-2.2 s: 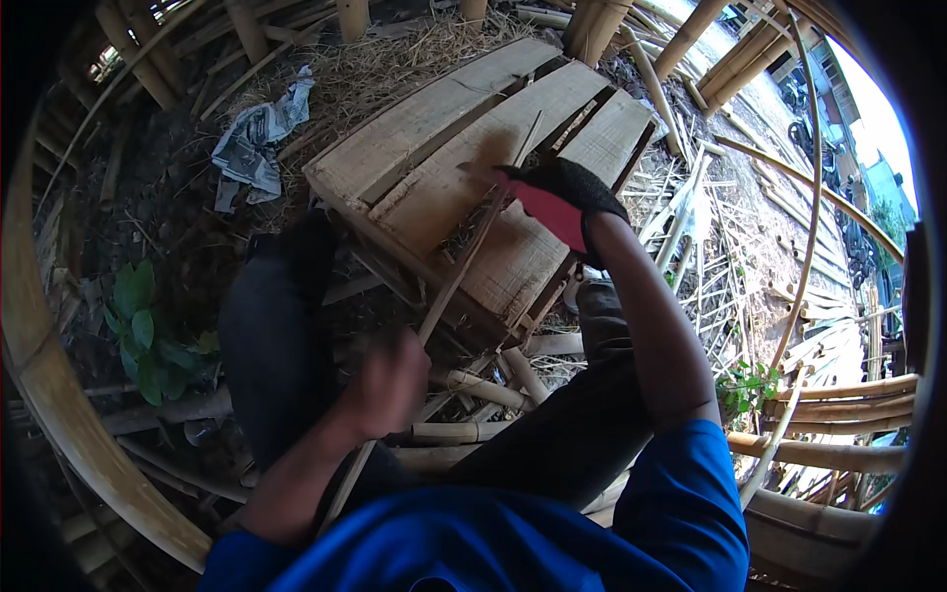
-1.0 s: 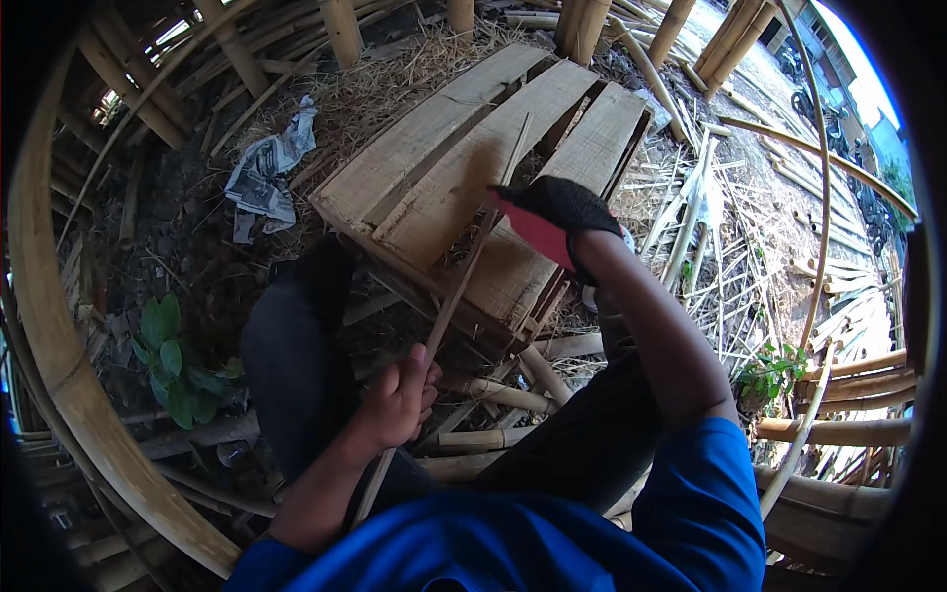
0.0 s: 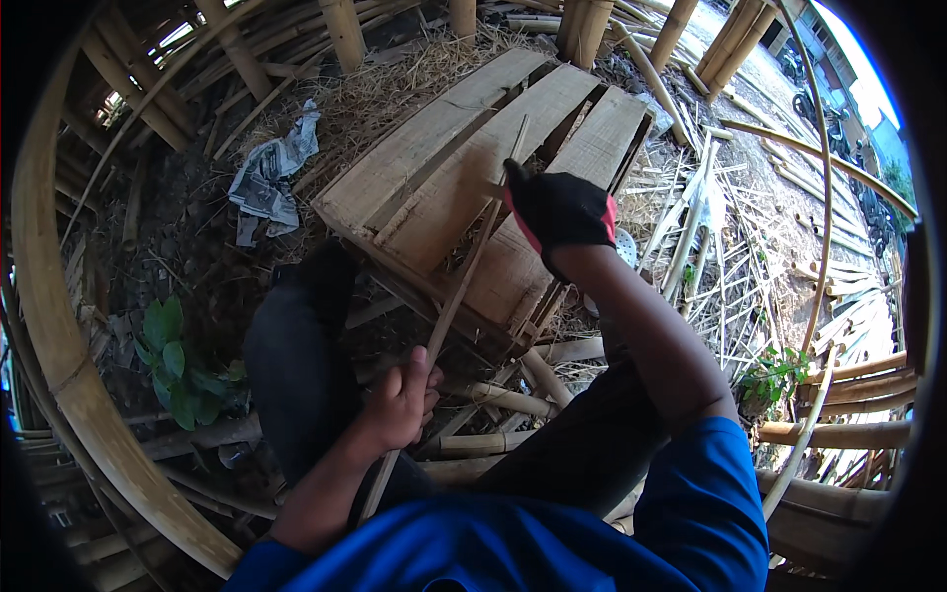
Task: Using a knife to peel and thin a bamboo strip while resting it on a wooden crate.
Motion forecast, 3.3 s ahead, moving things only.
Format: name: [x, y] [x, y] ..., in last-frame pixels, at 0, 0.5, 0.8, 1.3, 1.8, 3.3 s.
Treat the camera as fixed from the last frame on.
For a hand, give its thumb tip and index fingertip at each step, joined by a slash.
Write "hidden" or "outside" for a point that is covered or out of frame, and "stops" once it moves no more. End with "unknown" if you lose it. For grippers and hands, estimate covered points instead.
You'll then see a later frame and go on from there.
small steel knife: [499, 191] [502, 199] [506, 201] [506, 209] [474, 238] [469, 237]
left hand: [421, 342]/[438, 390] [423, 347]/[432, 391] [423, 344]/[442, 388] [430, 346]/[439, 387] [442, 357]/[433, 395] [411, 373]/[396, 386]
right hand: [501, 163]/[530, 207] [502, 176]/[529, 207] [507, 182]/[531, 220] [502, 200]/[527, 219] [489, 213]/[519, 241] [478, 211]/[513, 245]

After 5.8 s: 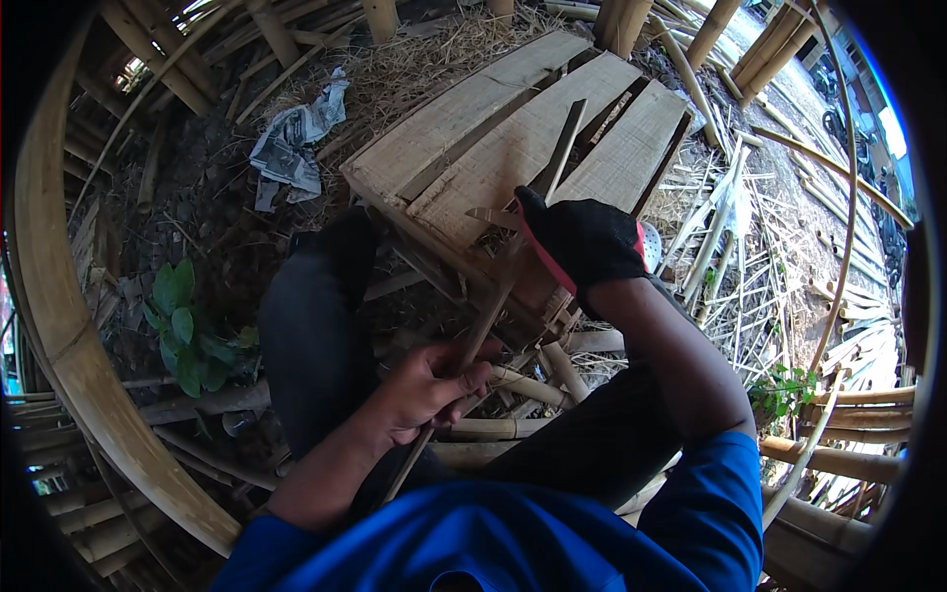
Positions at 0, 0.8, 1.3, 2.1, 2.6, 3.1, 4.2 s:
small steel knife: hidden [537, 193] [537, 198] [551, 193] [549, 188] [500, 230] [495, 241]
left hand: [488, 364]/[494, 348] [460, 329]/[466, 366] [457, 333]/[459, 369] [455, 326]/[459, 364] stops

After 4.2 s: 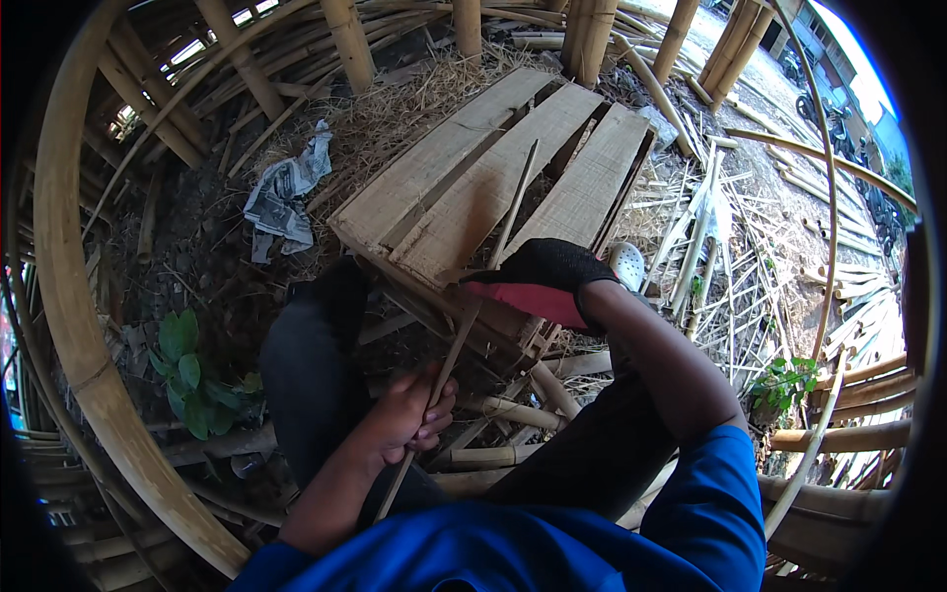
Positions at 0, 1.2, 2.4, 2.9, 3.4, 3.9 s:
long flat bamboo strip: [462, 332] [449, 320] [456, 332] [458, 344] [456, 348] [475, 349]
small steel knife: [468, 278] [499, 289] [478, 265] [512, 215] [481, 269] [513, 205]
left hand: [435, 361]/[449, 390] [425, 350]/[433, 386] [429, 354]/[437, 403] [432, 365]/[440, 414] [432, 376]/[436, 420] [448, 386]/[446, 431]
right hand: [477, 284]/[518, 287] [524, 278]/[528, 300] [493, 255]/[519, 251] [510, 200]/[547, 232] [493, 221]/[534, 244] [522, 216]/[533, 215]

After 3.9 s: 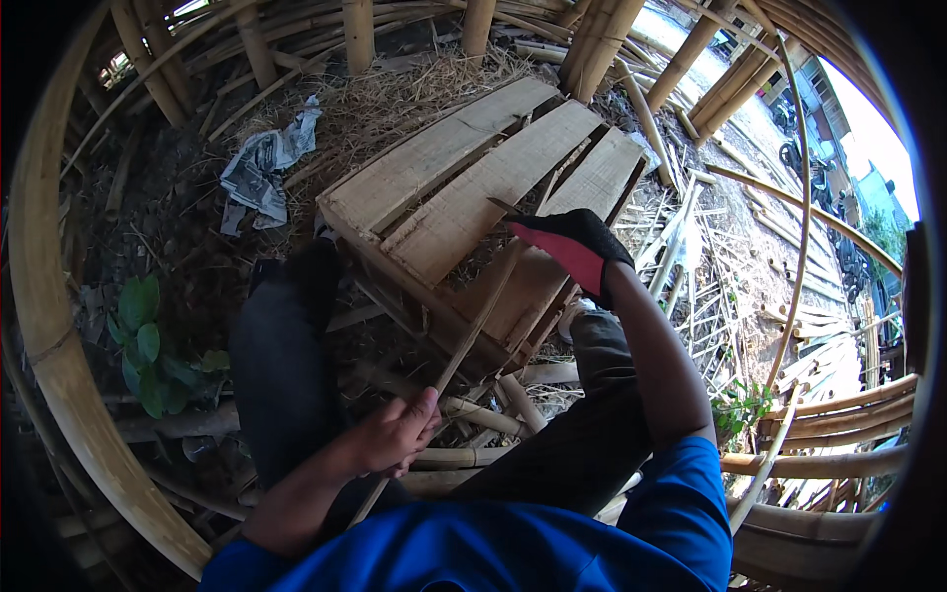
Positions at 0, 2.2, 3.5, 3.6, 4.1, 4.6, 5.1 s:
long flat bamboo strip: [462, 349] [439, 370] [433, 367] [434, 365] [430, 369] [437, 359] [443, 362]
small steel knife: [513, 212] [446, 327] [441, 326] [476, 266] [459, 293] [533, 207] [496, 222]
left hand: [432, 384]/[425, 430] [432, 378]/[428, 402] [415, 375]/[421, 405] [415, 373]/[424, 411] [419, 376]/[420, 404] [416, 368]/[427, 408] [425, 360]/[431, 405]
right hand: [523, 224]/[529, 224] [481, 292]/[494, 287] [474, 287]/[501, 306] [495, 244]/[523, 278] [481, 254]/[512, 284] [534, 215]/[561, 242] [514, 208]/[533, 237]

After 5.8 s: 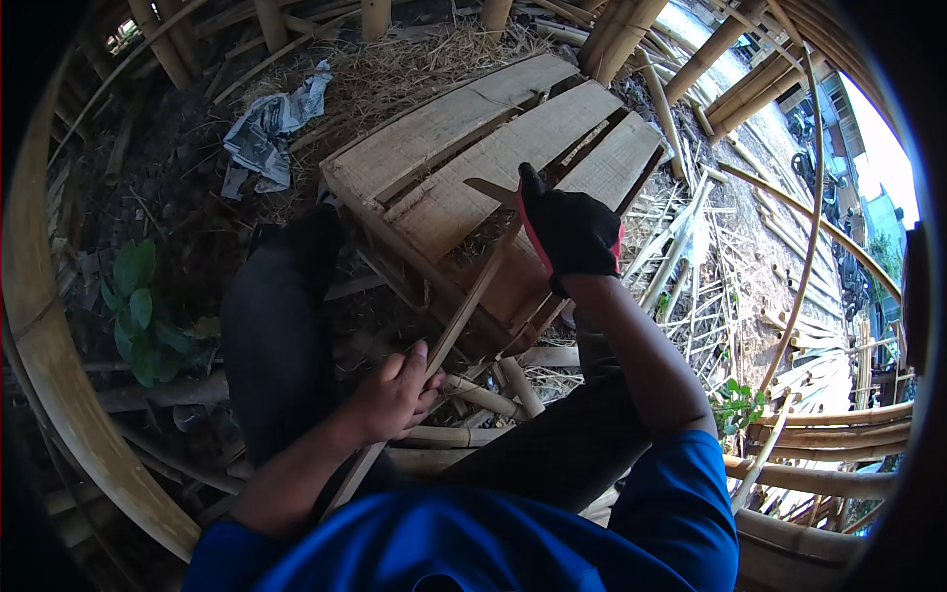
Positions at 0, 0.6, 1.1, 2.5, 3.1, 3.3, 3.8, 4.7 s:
small steel knife: [506, 197] [499, 215] [487, 229] [502, 223] [479, 228] [462, 245] [455, 253] [456, 256]
left hand: [428, 338]/[433, 384] [425, 344]/[432, 388] [426, 343]/[430, 387] [424, 332]/[429, 378] [428, 338]/[437, 366] [442, 354]/[436, 350] [416, 354]/[421, 355] [399, 376]/[383, 396]
right hand: [522, 180]/[542, 205] [526, 189]/[544, 222] [514, 201]/[534, 231] [512, 230]/[521, 220] [507, 224]/[515, 218] [480, 233]/[494, 227] [480, 262]/[469, 221] [472, 257]/[467, 224]

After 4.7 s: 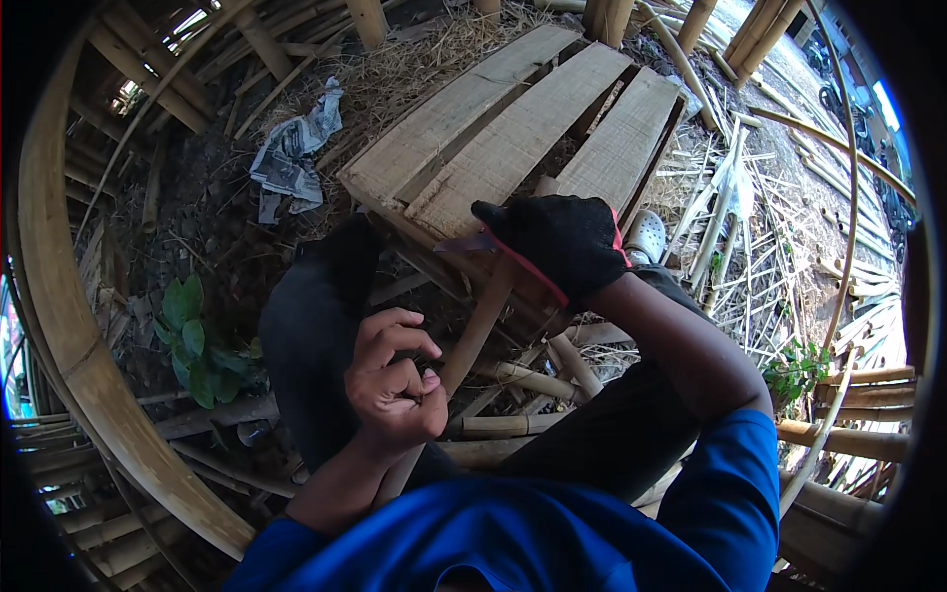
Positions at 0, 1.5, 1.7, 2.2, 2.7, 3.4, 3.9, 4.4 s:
small steel knife: [479, 243] [481, 243] [478, 244] [484, 234] [481, 236] [486, 238] [544, 161] [533, 176]
left hand: [431, 371]/[415, 393] [413, 367]/[399, 359] [378, 348]/[408, 282] [417, 333]/[423, 271] [445, 300]/[425, 235] [441, 302]/[432, 284] [451, 324]/[476, 370] [467, 336]/[487, 365]
right hand: [494, 241]/[486, 209] [511, 241]/[485, 206] [491, 232]/[499, 215] [491, 208]/[531, 230] [490, 204]/[531, 229] [490, 209]/[530, 225] [566, 169]/[571, 175] [564, 178]/[560, 182]

